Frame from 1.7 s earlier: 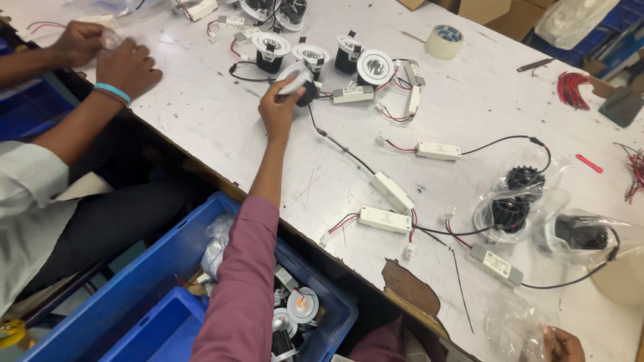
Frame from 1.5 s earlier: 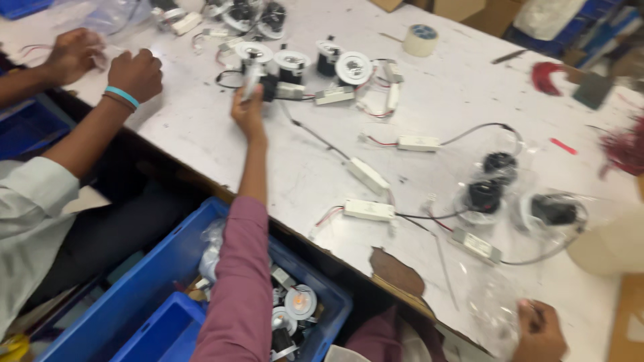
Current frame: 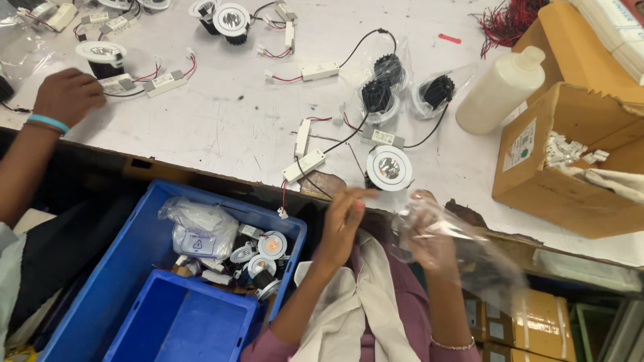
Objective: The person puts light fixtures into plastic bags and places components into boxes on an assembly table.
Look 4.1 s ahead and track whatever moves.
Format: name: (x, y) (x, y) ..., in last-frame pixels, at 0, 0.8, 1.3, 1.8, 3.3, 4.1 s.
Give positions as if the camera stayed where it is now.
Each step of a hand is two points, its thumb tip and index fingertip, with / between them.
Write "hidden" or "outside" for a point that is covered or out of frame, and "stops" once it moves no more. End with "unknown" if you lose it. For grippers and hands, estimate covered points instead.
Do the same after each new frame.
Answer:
white and black downlight with driver: (388, 168) (388, 168) (387, 164) (390, 160) (393, 130) (339, 89)
clear plastic bag: (458, 246) (397, 206) (409, 173) (400, 156) (396, 131) (340, 87)
left hand: (363, 206)/(373, 195) (370, 173)/(371, 167) (368, 140)/(371, 138) (374, 146)/(374, 146) (382, 145)/(380, 160) (332, 92)/(334, 104)
right hand: (425, 210)/(415, 200) (421, 181)/(420, 180) (414, 170)/(419, 166) (404, 166)/(403, 158) (398, 154)/(394, 161) (386, 157)/(379, 146)

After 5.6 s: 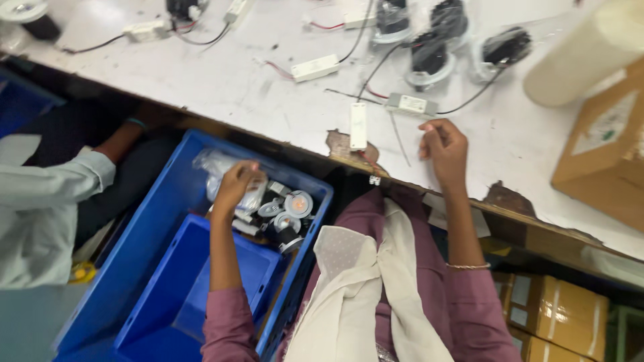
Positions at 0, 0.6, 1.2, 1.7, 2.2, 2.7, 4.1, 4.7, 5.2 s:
clear plastic bag: hidden hidden hidden hidden hidden hidden (423, 194) (431, 228) (422, 221)
left hand: (254, 166)/(258, 164) (235, 164)/(231, 166) (283, 151)/(282, 154) (247, 160)/(249, 161) (229, 165)/(231, 165) (241, 167)/(242, 174) (349, 172)/(378, 180) (395, 204)/(392, 204) (380, 183)/(371, 207)
right hand: (428, 126)/(422, 130) (433, 124)/(426, 129) (442, 119)/(434, 126) (439, 121)/(434, 124) (430, 119)/(424, 122) (431, 116)/(426, 119) (454, 206)/(450, 203) (476, 222)/(469, 226) (472, 234)/(465, 237)

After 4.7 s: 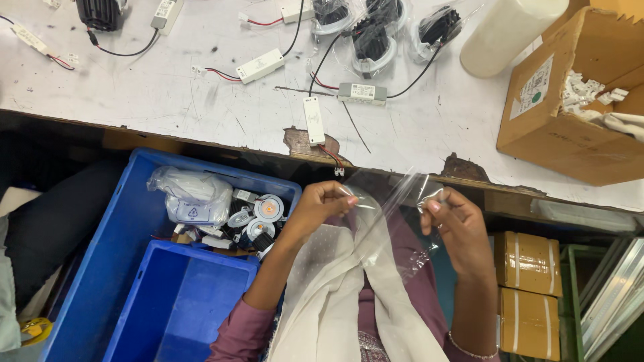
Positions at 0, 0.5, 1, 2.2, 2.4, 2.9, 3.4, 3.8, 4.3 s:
clear plastic bag: (392, 216) (383, 211) (405, 221) (412, 220) (399, 253) (383, 278) (377, 288) (372, 226) (416, 160)
left hand: (354, 200)/(352, 200) (335, 182)/(331, 207) (342, 187)/(350, 202) (348, 192)/(356, 202) (357, 201)/(364, 212) (379, 215)/(385, 219) (396, 238)/(400, 242) (323, 158)/(330, 148) outside
right hand: (432, 202)/(426, 207) (431, 214)/(425, 218) (452, 223)/(424, 213) (417, 209)/(388, 203) (398, 214)/(377, 223) (383, 243)/(371, 247) (394, 231)/(375, 244) (409, 186)/(400, 189) (423, 128)/(425, 122)

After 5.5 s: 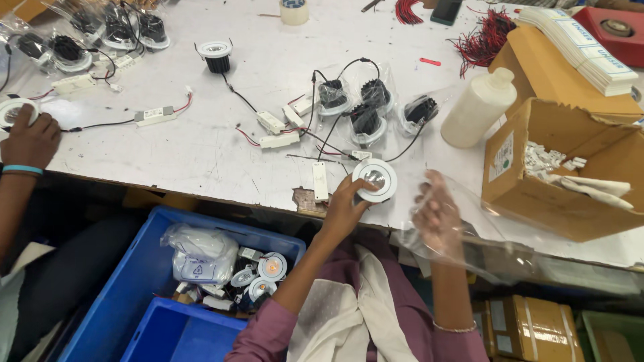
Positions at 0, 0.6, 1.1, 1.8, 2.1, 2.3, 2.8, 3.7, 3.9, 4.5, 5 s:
white and black downlight with driver: (373, 181) (369, 176) (369, 176) (369, 176) (371, 174) (369, 179) (367, 186) (354, 163) (365, 164) (278, 70) (289, 56)
clear plastic bag: (461, 233) (403, 233) (350, 257) (388, 189) (388, 180) (382, 181) (371, 186) (355, 167) (366, 166) (278, 66) (289, 56)
left hand: (375, 202)/(373, 186) (340, 187)/(374, 219) (342, 186)/(348, 191) (364, 164)/(359, 163) (352, 160)/(352, 161) (349, 164)/(351, 164) (347, 173)/(351, 172) (338, 171)/(346, 167) (347, 173)/(358, 165) (293, 85)/(267, 96) (284, 72)/(271, 54)
right hand: (439, 187)/(427, 176) (372, 182)/(363, 180) (379, 222)/(373, 223) (404, 164)/(400, 167) (402, 167)/(399, 170) (402, 172)/(396, 172) (394, 175)/(386, 175) (367, 188)/(366, 171) (359, 185)/(364, 184) (373, 160)/(370, 154) (382, 157)/(377, 157)

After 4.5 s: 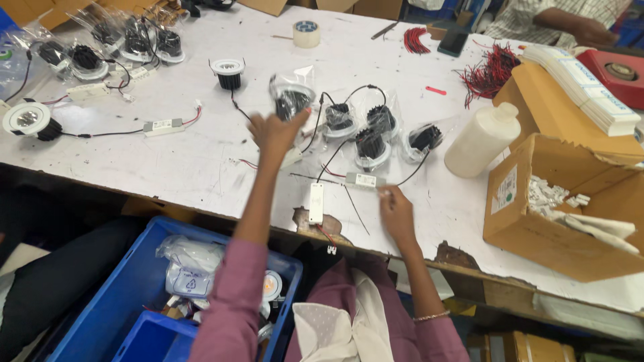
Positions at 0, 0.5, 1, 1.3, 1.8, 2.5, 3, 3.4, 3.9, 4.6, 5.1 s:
white and black downlight with driver: (293, 99) (303, 83) (288, 98) (283, 95) stops
clear plastic bag: (293, 94) (303, 82) (289, 96) (283, 92) (282, 97) stops
clear plastic bag: hidden hidden hidden hidden hidden hidden hidden hidden hidden (225, 232) (357, 256)
left hand: (306, 113)/(279, 121) (297, 97)/(286, 80) (279, 75)/(276, 74) (281, 81)/(274, 71) (238, 197)/(241, 196) (216, 245)/(212, 251) (210, 250)/(203, 251) (208, 254)/(203, 255) (192, 254)/(194, 266) (205, 230)/(222, 225) (331, 241)/(352, 239)
right hand: (381, 191)/(378, 185) (390, 188)/(385, 188) (391, 188)/(385, 188) (391, 187)/(386, 187) (389, 198)/(385, 199) (389, 196)/(385, 197) (390, 194)/(386, 195) (392, 197)/(388, 198) (392, 195)/(388, 196) (378, 215)/(374, 216) (407, 277)/(390, 262)

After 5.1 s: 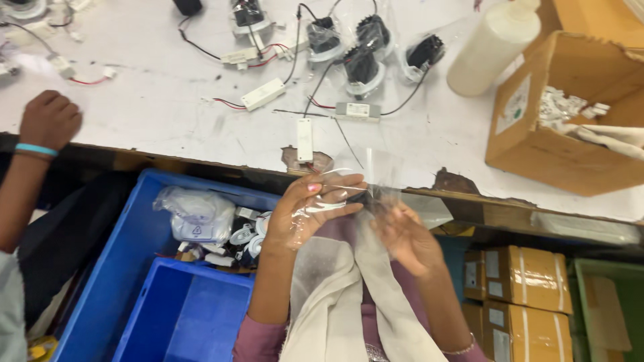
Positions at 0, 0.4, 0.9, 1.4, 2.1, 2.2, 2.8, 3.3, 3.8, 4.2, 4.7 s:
white and black downlight with driver: (188, 6) (188, 6) (188, 6) (188, 6) (188, 6) (188, 6) (188, 6) (188, 6) (188, 6) (188, 6) outside
clear plastic bag: (347, 196) (377, 202) (376, 187) (372, 205) (408, 225) (399, 220) (358, 236) (421, 231) (348, 230) (383, 153) (385, 157)
left hand: (315, 183)/(339, 179) (323, 184)/(335, 183) (317, 178)/(323, 184) (321, 174)/(332, 185) (408, 237)/(404, 243) (385, 215)/(377, 227) (362, 200)/(354, 218) (363, 199)/(386, 204) (320, 172)/(309, 174) (205, 19)/outside outside
right hand: (403, 212)/(384, 198) (440, 206)/(430, 218) (422, 206)/(416, 209) (428, 196)/(422, 218) (426, 214)/(416, 226) (425, 211)/(422, 227) (367, 249)/(364, 220) (413, 222)/(399, 213) (376, 213)/(372, 210) (400, 127)/(399, 126) (408, 141)/(407, 138)

